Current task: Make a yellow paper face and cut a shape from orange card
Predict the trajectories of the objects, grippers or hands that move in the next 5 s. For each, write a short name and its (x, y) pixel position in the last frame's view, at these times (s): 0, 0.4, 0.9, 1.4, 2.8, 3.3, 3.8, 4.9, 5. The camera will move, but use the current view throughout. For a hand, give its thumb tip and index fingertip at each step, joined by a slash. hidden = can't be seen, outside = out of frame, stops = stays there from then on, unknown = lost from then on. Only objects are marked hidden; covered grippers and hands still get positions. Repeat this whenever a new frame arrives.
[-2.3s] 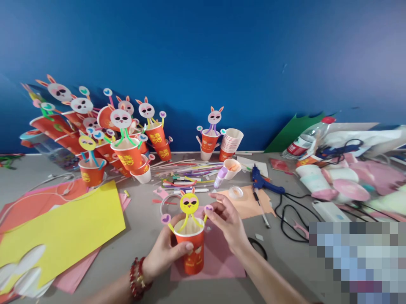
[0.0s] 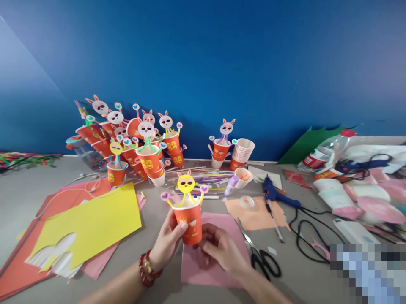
orange cup puppet with yellow bunny face: (189, 218) (188, 218) (192, 221) (186, 218) (194, 225) (193, 223) (180, 213) (194, 224) (194, 223)
left hand: (186, 226)/(186, 206) (184, 217)/(190, 213) (189, 233)/(192, 215) (181, 231)/(183, 210) (190, 237)/(192, 220) (189, 235)/(191, 219) (180, 228)/(182, 212) (195, 243)/(197, 227) (196, 241)/(196, 225)
right hand: (198, 245)/(196, 240) (200, 236)/(193, 246) (198, 240)/(194, 248) (192, 245)/(190, 253) (197, 240)/(193, 252) (198, 241)/(194, 253) (193, 247)/(189, 255) (203, 237)/(198, 241) (202, 236)/(199, 241)

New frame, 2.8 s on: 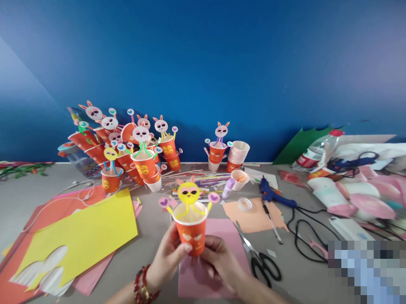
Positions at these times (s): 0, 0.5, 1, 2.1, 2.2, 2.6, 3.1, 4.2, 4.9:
orange cup puppet with yellow bunny face: (192, 228) (191, 225) (177, 216) (192, 227) (192, 225) (192, 228) (195, 222) (214, 161) (209, 161)
left hand: (188, 240)/(189, 223) (187, 239)/(189, 222) (177, 231)/(180, 214) (193, 247)/(195, 230) (194, 245)/(194, 227) (191, 245)/(190, 225) (196, 243)/(194, 225) (221, 176)/(217, 163) (211, 171)/(208, 161)
right hand: (195, 243)/(192, 256) (196, 244)/(193, 256) (192, 251)/(187, 259) (201, 240)/(197, 243) (201, 239)/(198, 244) (199, 239)/(198, 246) (200, 239)/(198, 242) (217, 177)/(214, 181) (208, 182)/(207, 187)

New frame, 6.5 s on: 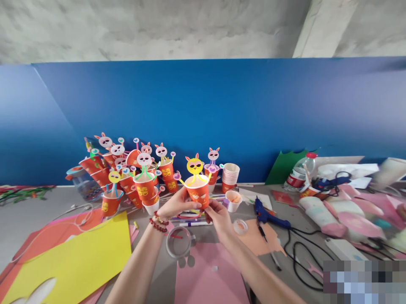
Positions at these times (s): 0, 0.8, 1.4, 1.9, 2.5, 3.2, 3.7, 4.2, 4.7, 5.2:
orange cup puppet with yellow bunny face: (199, 190) (188, 183) (196, 188) (197, 189) (198, 188) (198, 187) (166, 211) (189, 192) (188, 182) (190, 180)
left hand: (201, 206)/(202, 190) (187, 180)/(194, 181) (195, 184)/(201, 187) (199, 189)/(201, 185) (203, 196)/(200, 180) (202, 196)/(197, 175) (168, 218)/(164, 198) (192, 198)/(187, 189) (192, 186)/(186, 178) (193, 185)/(187, 178)
right hand: (203, 203)/(203, 207) (200, 204)/(201, 205) (201, 204)/(207, 195) (202, 205)/(208, 193) (205, 203)/(204, 204) (203, 202)/(205, 202) (222, 194)/(219, 195) (209, 255)/(201, 248) (264, 230)/(251, 224) (269, 231)/(255, 224)

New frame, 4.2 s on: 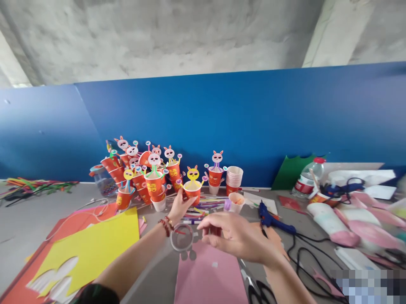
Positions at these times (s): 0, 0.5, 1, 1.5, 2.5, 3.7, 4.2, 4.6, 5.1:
orange cup puppet with yellow bunny face: (193, 191) (193, 182) stops
left hand: (195, 196)/(191, 188) (196, 186)/(191, 179) (197, 185)/(192, 179) (199, 188)/(194, 182) (197, 188)/(192, 181) (198, 187)/(193, 183) (200, 188)/(194, 183) (197, 185)/(194, 183) (196, 186)/(194, 183)
right hand: (205, 238)/(199, 233) (252, 217)/(243, 213) (257, 218)/(246, 213) (251, 220)/(241, 214) (240, 222)/(231, 217) (235, 223)/(229, 218) (234, 224)/(227, 219) stops

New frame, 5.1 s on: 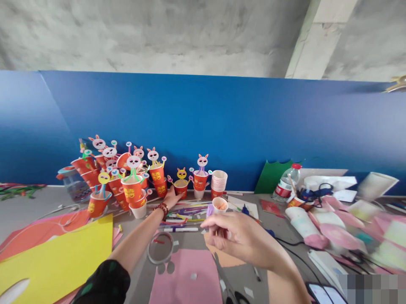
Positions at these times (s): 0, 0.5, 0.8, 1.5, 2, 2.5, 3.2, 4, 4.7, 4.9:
large thin tape roll: (160, 247) (160, 247) (160, 244) (156, 243) (151, 241) (127, 246) (128, 252) stops
white paper scrap with cut-outs: hidden hidden hidden hidden hidden hidden (169, 218) (171, 218) (182, 243) (181, 251)
left hand: (181, 190)/(179, 186) (179, 202)/(177, 192) (166, 247)/(173, 232) (157, 261)/(166, 257) (149, 259)/(151, 260) (134, 250)/(139, 246) (155, 215)/(160, 213) (156, 211)/(156, 214) (167, 235)/(164, 237) (166, 237)/(161, 241)
right hand: (208, 239)/(203, 232) (215, 234)/(209, 227) (224, 220)/(217, 215) (175, 286)/(176, 300) (175, 287)/(172, 297) (176, 287)/(175, 298) (179, 292)/(176, 301) (178, 287)/(175, 294) (197, 259)/(192, 245) (192, 251)/(196, 268)

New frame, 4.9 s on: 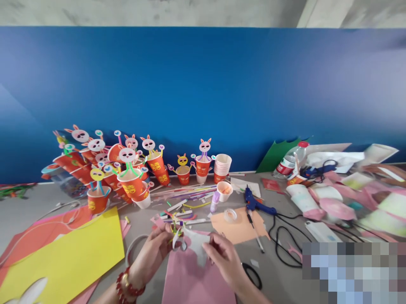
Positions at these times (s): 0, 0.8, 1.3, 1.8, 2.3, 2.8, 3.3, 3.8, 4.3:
white paper scrap with cut-outs: (192, 241) (190, 252) (197, 254) (200, 247) (199, 244) (197, 241) (194, 237) (195, 237) (193, 240)
left hand: (175, 232)/(171, 235) (178, 225)/(188, 235) (197, 247)/(193, 255) (193, 250)/(194, 252) (194, 246)/(187, 253) (187, 238)/(183, 243) (184, 233)/(182, 236) (178, 231)/(178, 235) (183, 238)/(182, 238)
right hand: (203, 242)/(208, 255) (204, 240)/(216, 254) (203, 238)/(213, 252) (208, 232)/(216, 246) (210, 233)/(218, 246) (210, 233)/(211, 244) (211, 235)/(206, 229) (210, 237)/(206, 227) (208, 237)/(205, 228)

